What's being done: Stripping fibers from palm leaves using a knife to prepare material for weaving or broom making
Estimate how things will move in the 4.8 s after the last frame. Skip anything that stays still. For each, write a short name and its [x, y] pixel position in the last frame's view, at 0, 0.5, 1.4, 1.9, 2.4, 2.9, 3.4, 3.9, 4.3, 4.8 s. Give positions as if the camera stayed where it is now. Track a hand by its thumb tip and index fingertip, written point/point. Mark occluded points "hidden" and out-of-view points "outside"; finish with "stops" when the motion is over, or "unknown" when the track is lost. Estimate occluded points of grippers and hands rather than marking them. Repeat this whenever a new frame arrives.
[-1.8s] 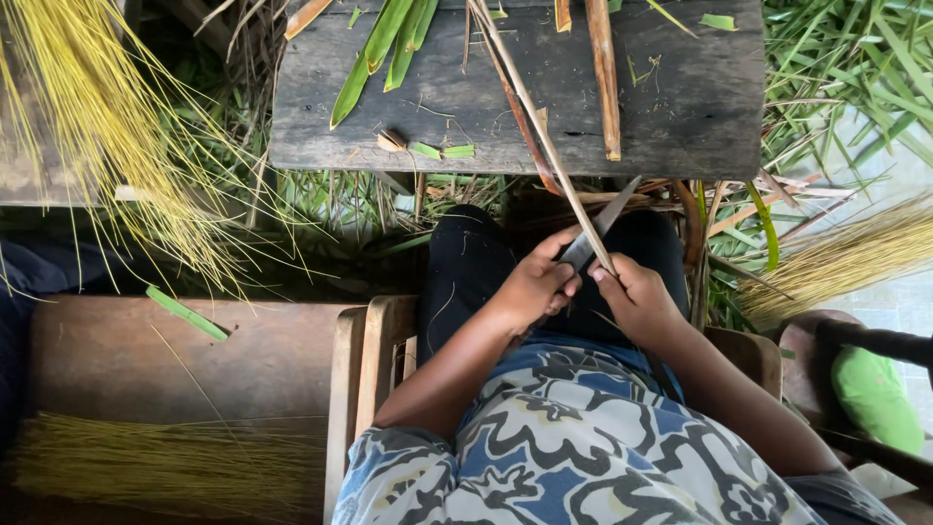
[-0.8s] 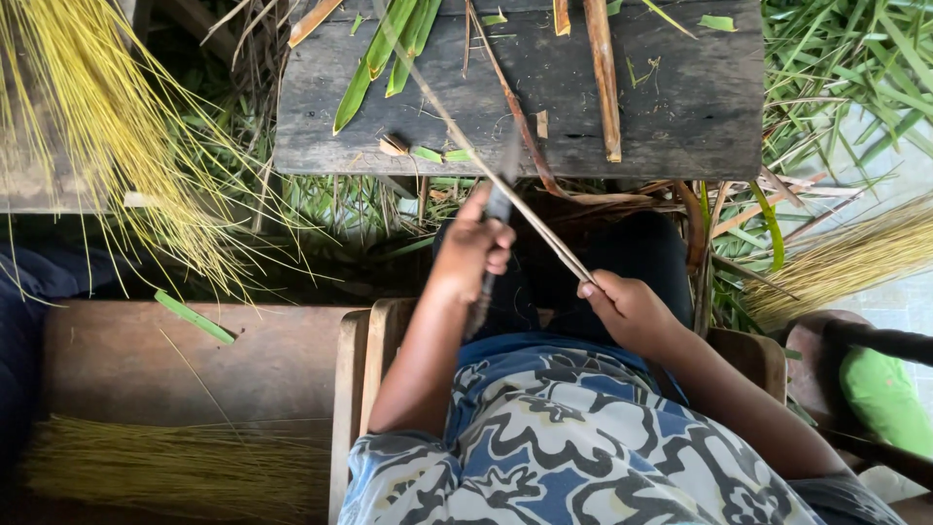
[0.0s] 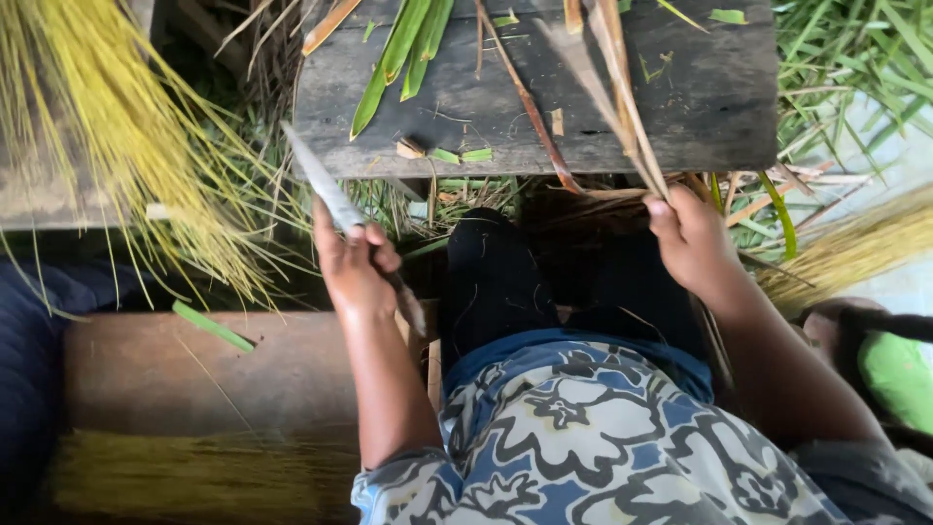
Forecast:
knife with pointed steel blade: [347, 219] [495, 169] [539, 202] [567, 225] [567, 229] [556, 239] [545, 211] [549, 210] [508, 191] [494, 183]
thin dried palm leaf strips: [620, 102] [567, 113] [524, 157] [524, 175] [531, 162] [537, 159] [538, 163] [533, 162] [532, 192] [586, 151]
left hand: [350, 224]/[313, 193] [490, 199]/[486, 142] [532, 218]/[543, 181] [552, 244]/[568, 202] [552, 248]/[571, 204] [545, 254]/[569, 210] [535, 231]/[549, 188] [536, 230]/[549, 189] [506, 203]/[510, 165] [499, 208]/[499, 165]
right hand: [656, 202]/[650, 203] [626, 174]/[610, 161] [579, 226]/[581, 216] [583, 215]/[582, 209] [581, 227]/[586, 217] [582, 238]/[586, 230] [574, 245]/[580, 231] [588, 257]/[590, 248] [602, 286]/[604, 278] [633, 271]/[633, 270]

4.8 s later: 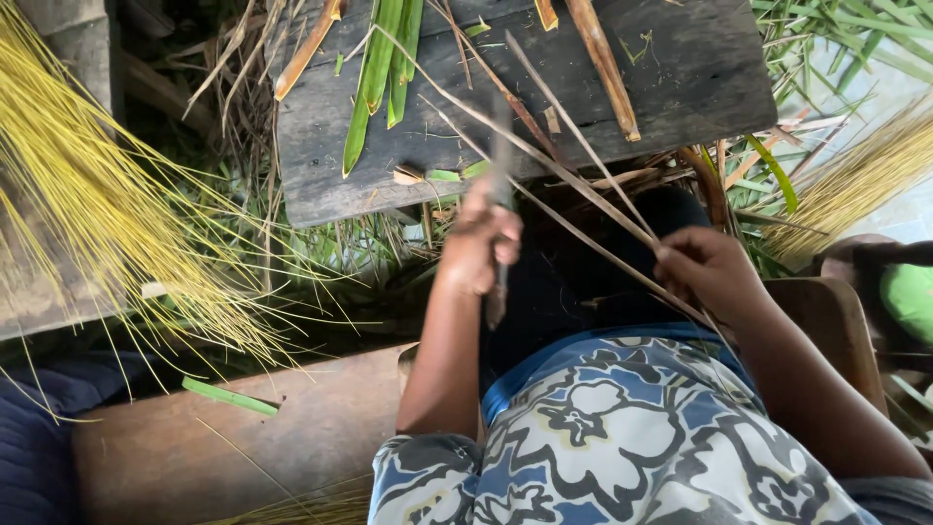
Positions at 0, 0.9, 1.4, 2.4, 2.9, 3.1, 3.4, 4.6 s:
knife with pointed steel blade: [500, 195] [598, 241] [598, 237] [601, 236] [598, 241] [593, 238] [565, 227] [434, 211]
thin dried palm leaf strips: [586, 146] [507, 155] [515, 164] [510, 150] [522, 151] [522, 154] [522, 171] [562, 197]
left hand: [510, 219]/[501, 176] [591, 262]/[596, 208] [591, 257]/[591, 209] [596, 255]/[593, 209] [593, 259]/[594, 211] [591, 253]/[589, 207] [562, 239]/[560, 197] [437, 203]/[420, 175]
right hand: [660, 257]/[658, 256] [617, 216]/[614, 217] [612, 218]/[610, 225] [615, 227]/[613, 221] [618, 238]/[619, 231] [615, 240]/[616, 234] [619, 246]/[616, 240] [673, 262]/[672, 256]

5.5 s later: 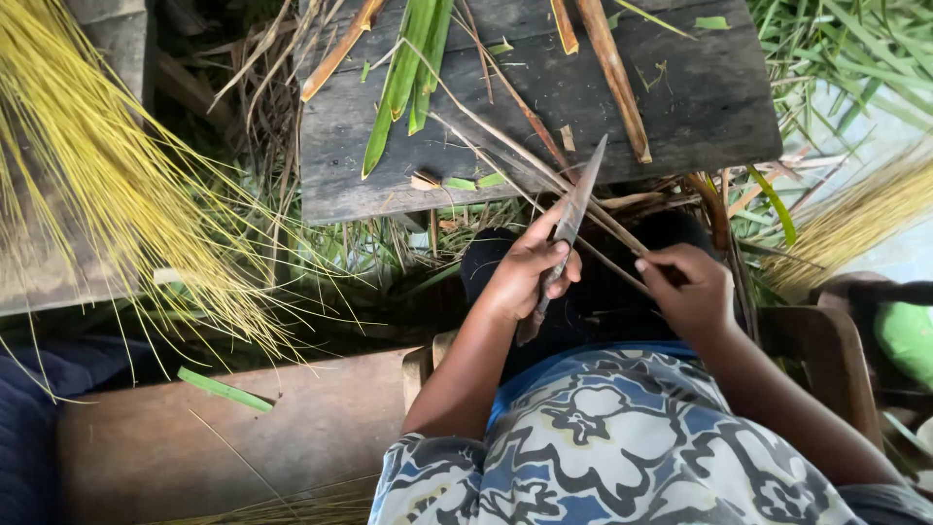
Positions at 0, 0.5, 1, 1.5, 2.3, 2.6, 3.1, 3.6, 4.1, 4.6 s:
knife with pointed steel blade: [567, 229] [554, 229] [541, 230] [493, 214] [561, 232] [551, 224] [560, 238] [529, 227] [479, 213] [573, 244]
thin dried palm leaf strips: [554, 193] [563, 212] [572, 221] [583, 233] [561, 213] [620, 166] [556, 217] [568, 228] [579, 244] [595, 156]
left hand: [563, 246]/[564, 196] [550, 244]/[553, 198] [540, 238]/[542, 200] [496, 220]/[491, 182] [554, 250]/[559, 199] [548, 243]/[552, 196] [554, 252]/[564, 213] [530, 234]/[534, 192] [482, 216]/[482, 179] [571, 246]/[568, 222]
right hand: [640, 257]/[645, 249] [648, 278]/[654, 274] [660, 284]/[663, 278] [688, 299]/[690, 294] [647, 287]/[645, 271] [662, 273]/[660, 258] [650, 294]/[645, 279] [660, 300]/[653, 289] [677, 305]/[671, 296] [663, 261]/[657, 247]

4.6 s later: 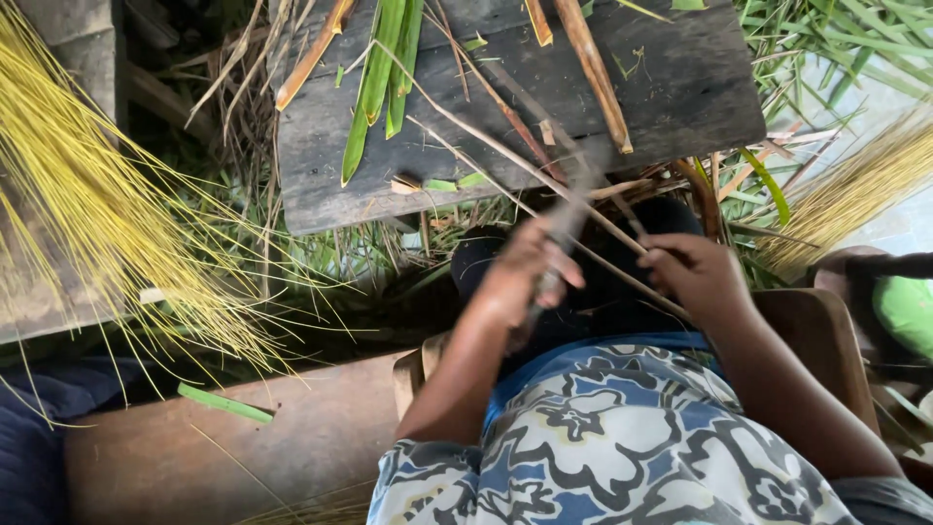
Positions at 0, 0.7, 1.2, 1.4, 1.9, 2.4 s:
knife with pointed steel blade: [558, 245] [602, 271] [593, 255] [573, 242] [544, 231] [595, 267]
thin dried palm leaf strips: [576, 153] [525, 175] [531, 174] [535, 192] stops
left hand: [555, 247]/[553, 222] [594, 279]/[604, 238] [587, 266]/[592, 226] [566, 253]/[569, 215] [541, 240]/[544, 202] [584, 278]/[599, 235]
right hand: [650, 257]/[645, 241] [621, 251]/[618, 248] [612, 244]/[610, 244] [601, 255]/[602, 244] [613, 259]/[609, 252] [605, 246]/[606, 262]

